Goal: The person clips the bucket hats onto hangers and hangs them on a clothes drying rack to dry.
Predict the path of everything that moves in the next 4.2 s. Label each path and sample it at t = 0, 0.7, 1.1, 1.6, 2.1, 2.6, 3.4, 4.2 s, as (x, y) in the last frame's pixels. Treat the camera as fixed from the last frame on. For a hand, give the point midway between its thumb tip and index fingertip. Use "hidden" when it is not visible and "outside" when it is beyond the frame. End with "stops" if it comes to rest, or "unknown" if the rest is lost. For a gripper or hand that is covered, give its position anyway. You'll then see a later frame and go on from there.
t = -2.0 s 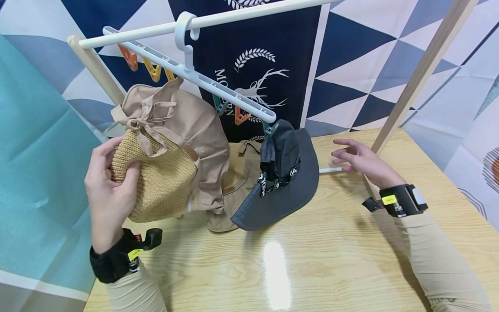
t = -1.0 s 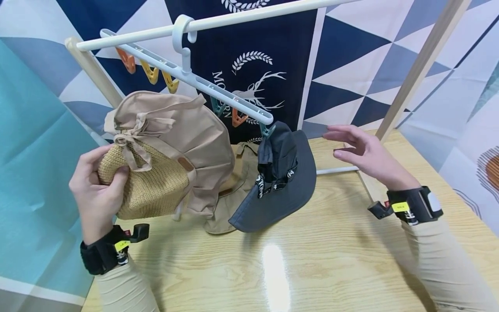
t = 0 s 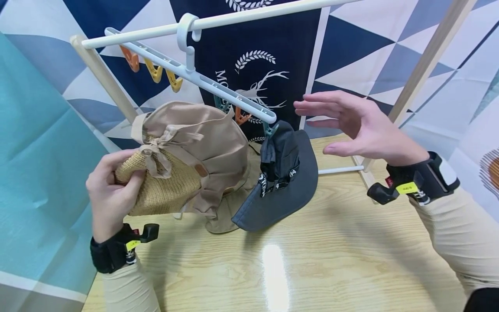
straw bucket hat with beige brim and bow: (186, 162) (200, 168) (203, 170) (210, 173) (213, 179) (215, 176) (213, 144) (208, 129)
left hand: (145, 159) (167, 165) (172, 167) (184, 176) (190, 179) (188, 174) (165, 167) (185, 166)
right hand: (322, 124) (296, 131) (280, 135) (259, 142) (255, 158) (260, 152) (279, 116) (280, 110)

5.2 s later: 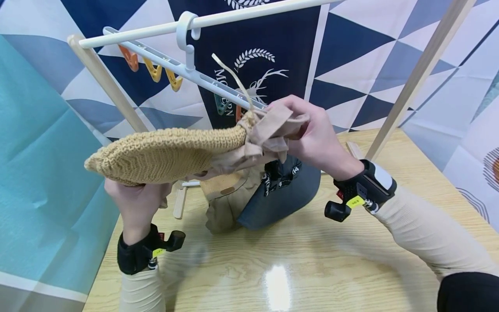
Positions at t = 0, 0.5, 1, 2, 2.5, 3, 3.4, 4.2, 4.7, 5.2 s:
straw bucket hat with beige brim and bow: (196, 151) (193, 160) (189, 160) (202, 168) (209, 166) (215, 167) (213, 158) (214, 166) (211, 167) (187, 162)
left hand: (162, 157) (146, 154) (144, 151) (164, 158) (168, 157) (158, 162) (146, 161) (175, 165) (168, 171) (141, 169)
right hand: (276, 129) (275, 139) (274, 153) (254, 162) (263, 150) (270, 140) (272, 134) (268, 145) (261, 148) (271, 141)

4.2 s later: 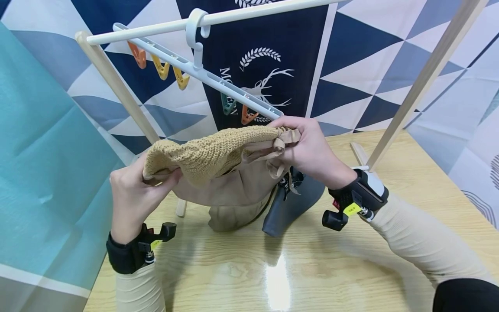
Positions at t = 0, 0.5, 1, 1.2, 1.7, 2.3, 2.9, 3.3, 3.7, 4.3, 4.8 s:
straw bucket hat with beige brim and bow: (220, 163) (216, 164) (193, 159) (176, 152) (163, 149) (177, 161) (182, 164) (186, 164) (192, 166) (206, 168) (212, 170)
left hand: (181, 162) (174, 168) (148, 166) (129, 167) (120, 166) (137, 174) (143, 175) (150, 174) (161, 173) (177, 174) (182, 174)
right hand: (274, 143) (267, 146) (276, 139) (281, 137) (286, 135) (291, 135) (293, 136) (295, 137) (295, 141) (295, 139) (300, 133)

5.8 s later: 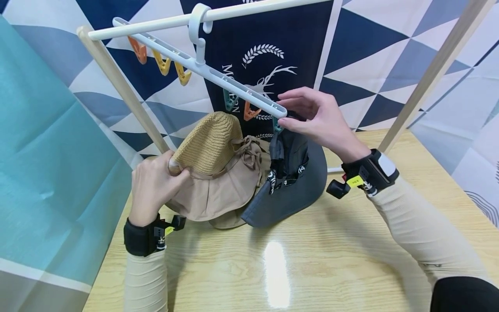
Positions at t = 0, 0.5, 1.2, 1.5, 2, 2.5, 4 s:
light blue hanger with colored clips: (200, 68) (200, 68) (210, 68) (224, 67) (249, 62) (255, 61) (249, 62)
dark gray bucket hat: (288, 176) (287, 178) (287, 185) (296, 184) (312, 179) (317, 180) (305, 181)
right hand: (288, 110) (287, 116) (298, 121) (313, 120) (338, 115) (345, 114) (341, 122)

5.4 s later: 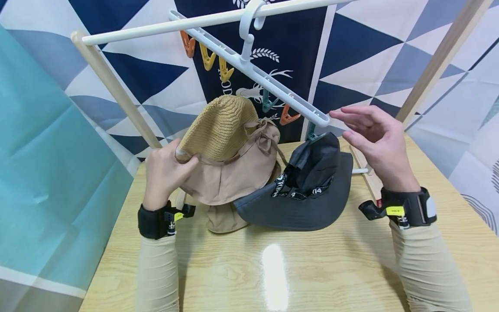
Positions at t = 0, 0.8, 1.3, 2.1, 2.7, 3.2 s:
straw bucket hat with beige brim and bow: (228, 153) (242, 149) (244, 150) (244, 149) (247, 149) hidden
left hand: (197, 157) (215, 154) (218, 154) (219, 153) (222, 152) unknown
right hand: (351, 121) (358, 114) (358, 114) (333, 103) (327, 96) unknown

